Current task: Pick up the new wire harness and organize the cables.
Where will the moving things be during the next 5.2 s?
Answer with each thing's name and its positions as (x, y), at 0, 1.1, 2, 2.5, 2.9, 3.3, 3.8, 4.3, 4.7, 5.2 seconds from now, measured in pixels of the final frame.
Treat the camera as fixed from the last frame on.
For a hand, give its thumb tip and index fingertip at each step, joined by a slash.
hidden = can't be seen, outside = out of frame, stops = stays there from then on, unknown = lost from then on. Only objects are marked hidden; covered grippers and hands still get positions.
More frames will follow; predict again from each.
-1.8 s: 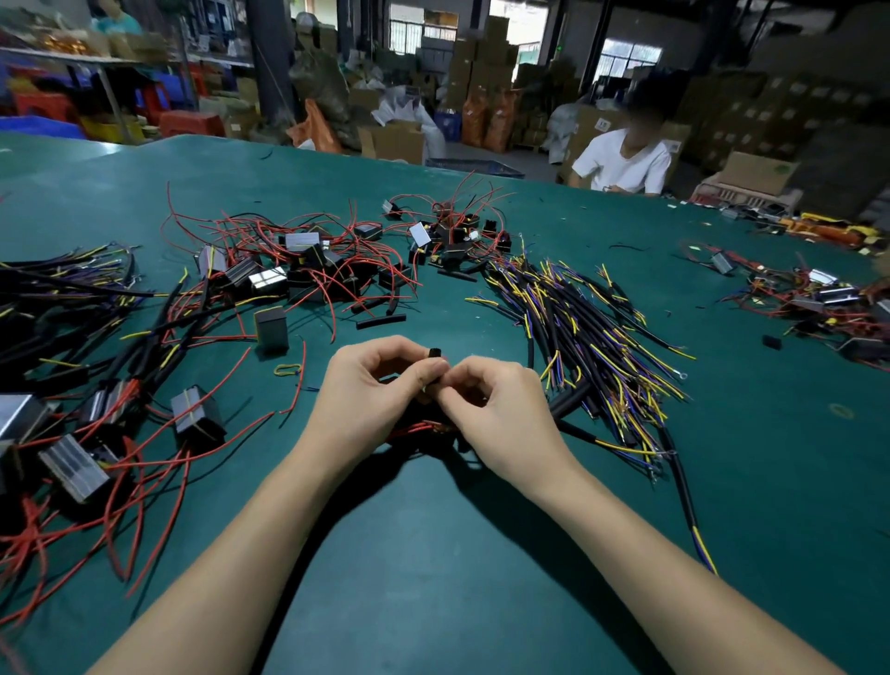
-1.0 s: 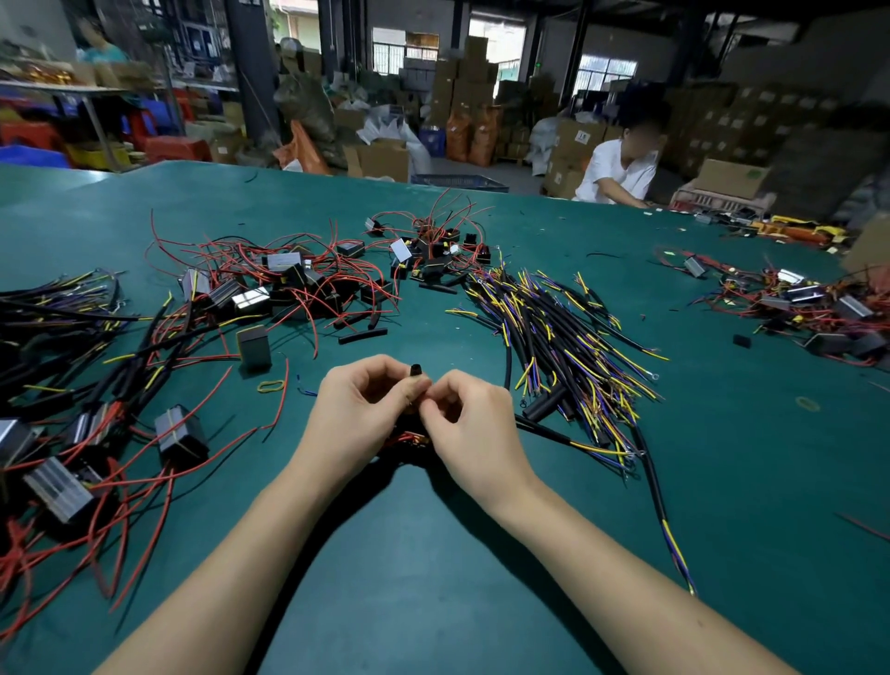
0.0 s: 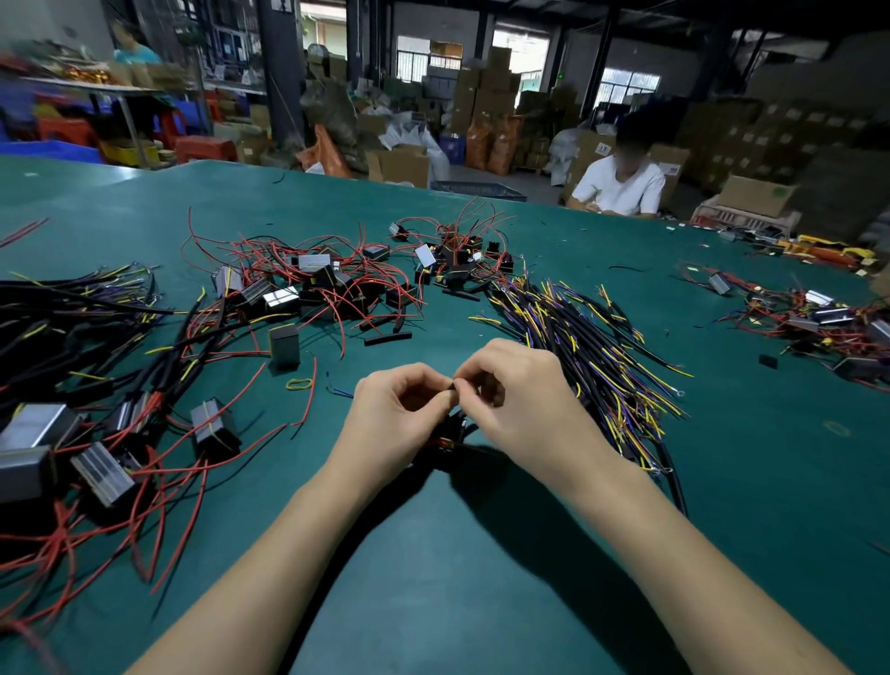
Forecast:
wire harness with black module, red leads and sleeved cable: (451, 429) (450, 414) (450, 416) (450, 416) (446, 416) (438, 414) (442, 417) (443, 418) (445, 419) (439, 429)
right hand: (457, 380)/(458, 387) (469, 383)/(475, 385) (467, 391)/(473, 394) (467, 398)/(469, 400) (462, 398)/(463, 402) (467, 389)/(462, 392) (460, 395)/(464, 406) (460, 390)/(471, 407) (459, 394)/(473, 412) (456, 402)/(472, 415)

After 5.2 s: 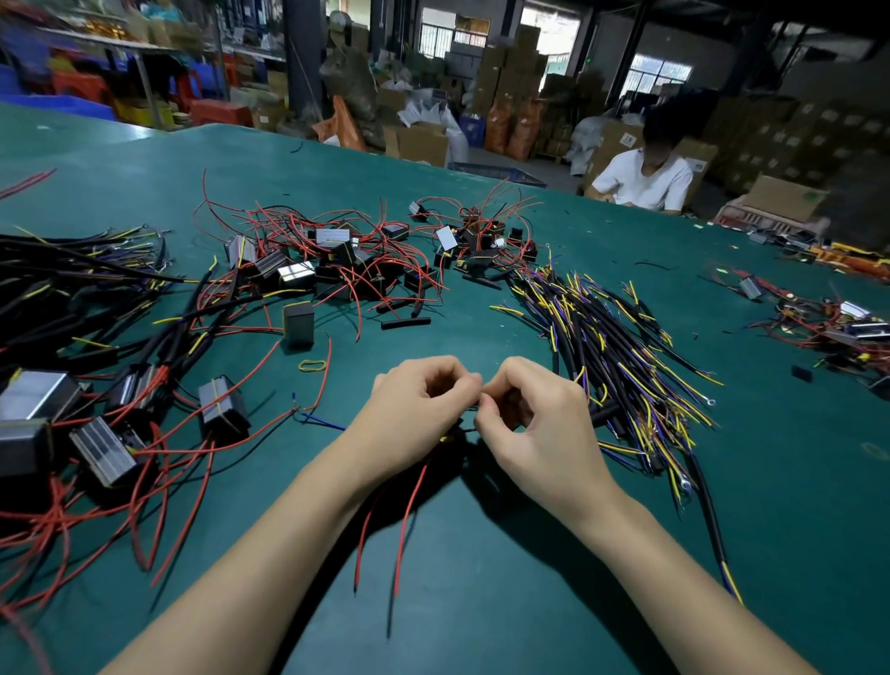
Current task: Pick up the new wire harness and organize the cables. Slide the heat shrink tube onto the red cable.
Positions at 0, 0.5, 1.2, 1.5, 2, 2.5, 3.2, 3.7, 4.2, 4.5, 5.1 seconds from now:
wire harness with black module, red leads and sleeved cable: (462, 425) (458, 428) (459, 429) (449, 426) (437, 408) (442, 408) (448, 420) (450, 424) (442, 433) (459, 417) (454, 432)
left hand: (485, 379)/(473, 408) (468, 389)/(469, 393) (466, 400)/(465, 407) (455, 385)/(452, 398) (437, 365)/(440, 377) (446, 368)/(447, 379) (463, 382)/(463, 396) (466, 386)/(466, 401) (460, 392)/(450, 414) (476, 398)/(480, 388) (475, 384)/(467, 392)
right hand: (481, 397)/(498, 412) (475, 402)/(492, 418) (479, 400)/(492, 418) (506, 372)/(503, 358) (471, 377)/(470, 387) (479, 370)/(475, 382) (474, 387)/(473, 387) (479, 390)/(478, 394) (481, 393)/(487, 408) (481, 390)/(488, 395) (478, 393)/(485, 396)

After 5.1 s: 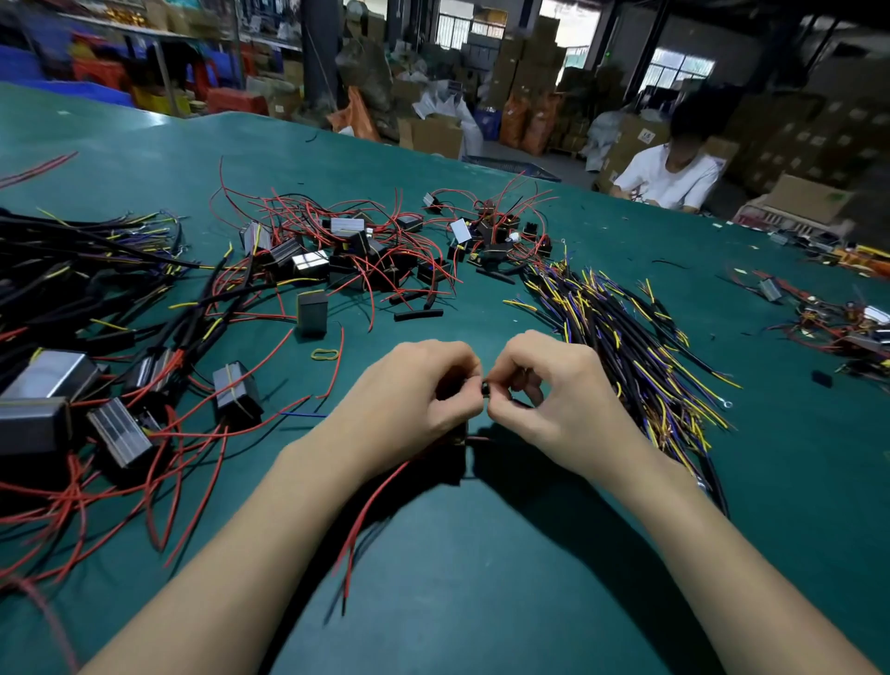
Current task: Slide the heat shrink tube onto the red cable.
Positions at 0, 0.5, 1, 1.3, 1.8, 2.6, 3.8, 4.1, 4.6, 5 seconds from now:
left hand: (488, 377)/(480, 385) (476, 378)/(478, 396) (484, 382)/(476, 391) (475, 374)/(474, 393) (462, 386)/(455, 393) (473, 388)/(465, 394) (483, 383)/(482, 385) (478, 383)/(471, 385) (476, 378)/(469, 382) (478, 371)/(486, 358)
right hand: (491, 386)/(498, 389) (491, 379)/(487, 391) (482, 385)/(490, 394) (487, 369)/(496, 384) (478, 389)/(480, 397) (482, 391)/(494, 404) (489, 383)/(502, 402) (489, 382)/(499, 399) (489, 378)/(496, 394) (499, 379)/(504, 389)

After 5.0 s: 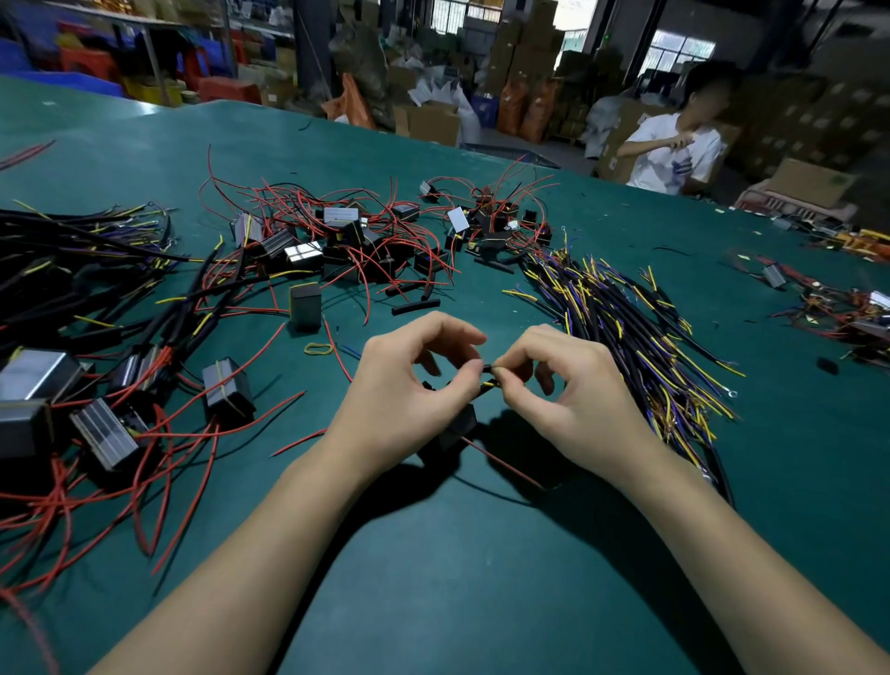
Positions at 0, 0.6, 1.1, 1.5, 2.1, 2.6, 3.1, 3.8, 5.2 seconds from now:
wire harness with black module, red leads and sleeved cable: (463, 411) (463, 406) (474, 405) (474, 402) (481, 404) (484, 407) (474, 405) (471, 415) (479, 397)
left hand: (476, 364)/(484, 350) (484, 365)/(488, 370) (501, 377)/(505, 376) (501, 375)/(508, 372) (507, 369)/(513, 361) (508, 386)/(512, 385) (489, 410)/(469, 388) (475, 376)/(479, 374) (498, 382)/(496, 380)
right hand: (498, 372)/(503, 381) (504, 377)/(502, 383) (520, 380)/(506, 371) (530, 380)/(527, 381) (537, 372)/(535, 379) (519, 385)/(518, 389) (498, 392)/(487, 386) (511, 410)/(504, 400) (528, 384)/(532, 397)

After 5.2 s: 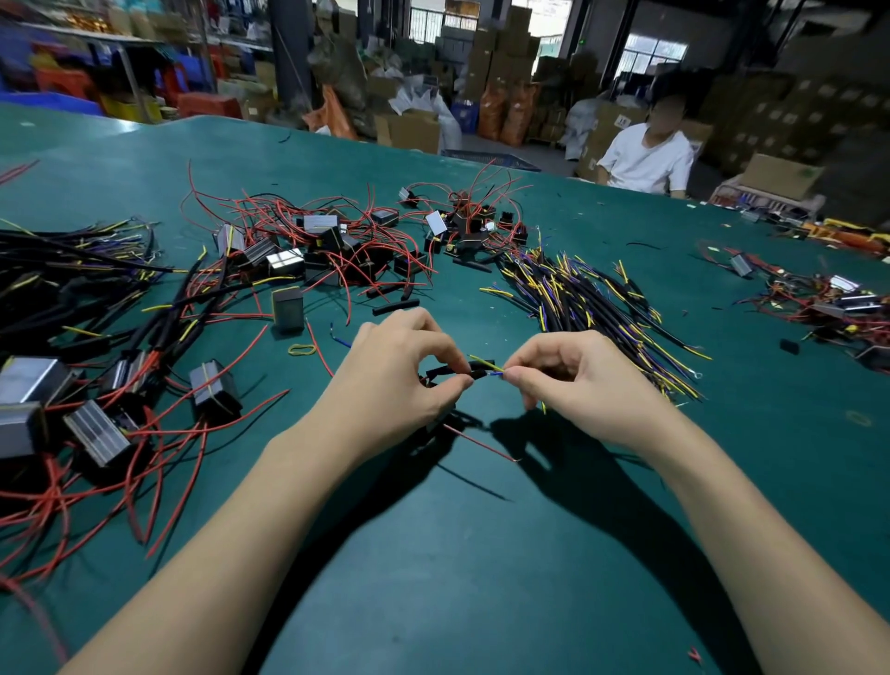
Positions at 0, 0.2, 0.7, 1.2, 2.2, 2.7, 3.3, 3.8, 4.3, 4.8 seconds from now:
wire harness with black module, red leads and sleeved cable: (456, 387) (458, 388) (461, 391) (468, 390) (465, 385) (464, 387) (450, 382) (450, 375) (444, 354) (448, 385)
left hand: (474, 372)/(472, 370) (477, 379)/(477, 377) (485, 379)/(484, 383) (501, 387)/(501, 381) (500, 370)/(495, 376) (493, 387)/(472, 378) (461, 395)/(441, 340) (459, 389)/(433, 338) (446, 360)/(430, 361) (450, 364)/(468, 366)
right hand: (503, 373)/(507, 385) (507, 372)/(509, 383) (504, 382)/(509, 385) (502, 385)/(509, 378) (496, 377)/(529, 382) (511, 390)/(525, 392) (512, 381)/(508, 378) (513, 364)/(509, 359) (513, 335)/(511, 334) (514, 356)/(512, 355)

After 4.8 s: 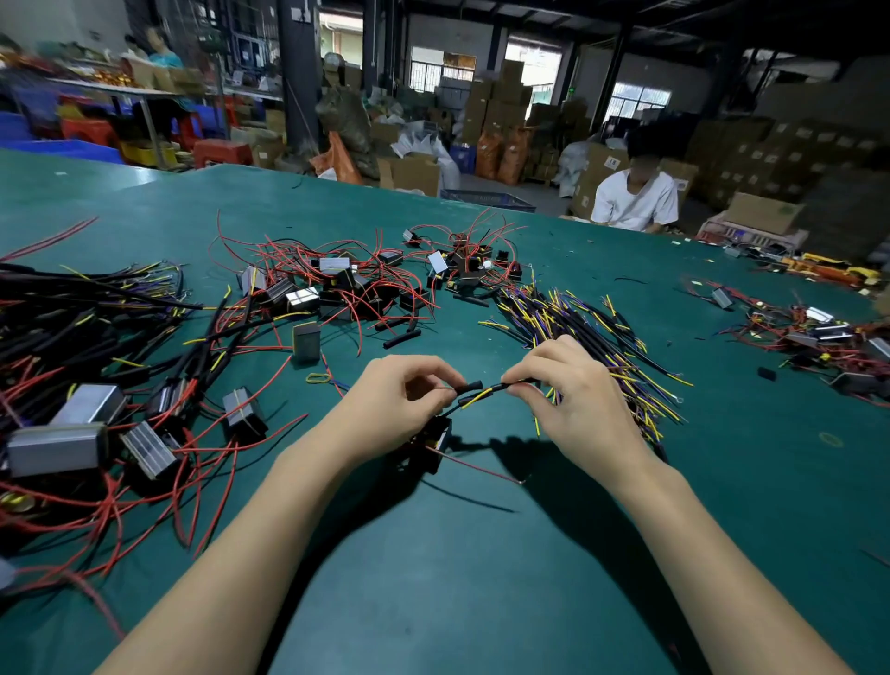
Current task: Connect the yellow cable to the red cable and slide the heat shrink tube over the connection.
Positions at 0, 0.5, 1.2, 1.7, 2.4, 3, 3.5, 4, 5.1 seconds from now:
wire harness with black module, red leads and sleeved cable: (449, 411) (447, 414) (446, 417) (442, 417) (443, 409) (307, 299) (169, 374) (191, 405) (185, 397)
left hand: (451, 392)/(466, 393) (456, 395)/(471, 387) (460, 405)/(470, 400) (466, 399)/(472, 398) (466, 419)/(461, 384) (326, 255)/(329, 255) (165, 331)/(151, 309) (220, 360)/(224, 350) (336, 364)/(282, 333)
right hand: (508, 384)/(506, 384) (508, 394)/(504, 392) (505, 401)/(503, 401) (497, 402)/(497, 403) (495, 396)/(491, 394) (461, 319)/(469, 277) (384, 364)/(389, 327) (401, 380)/(403, 348) (423, 388)/(414, 372)

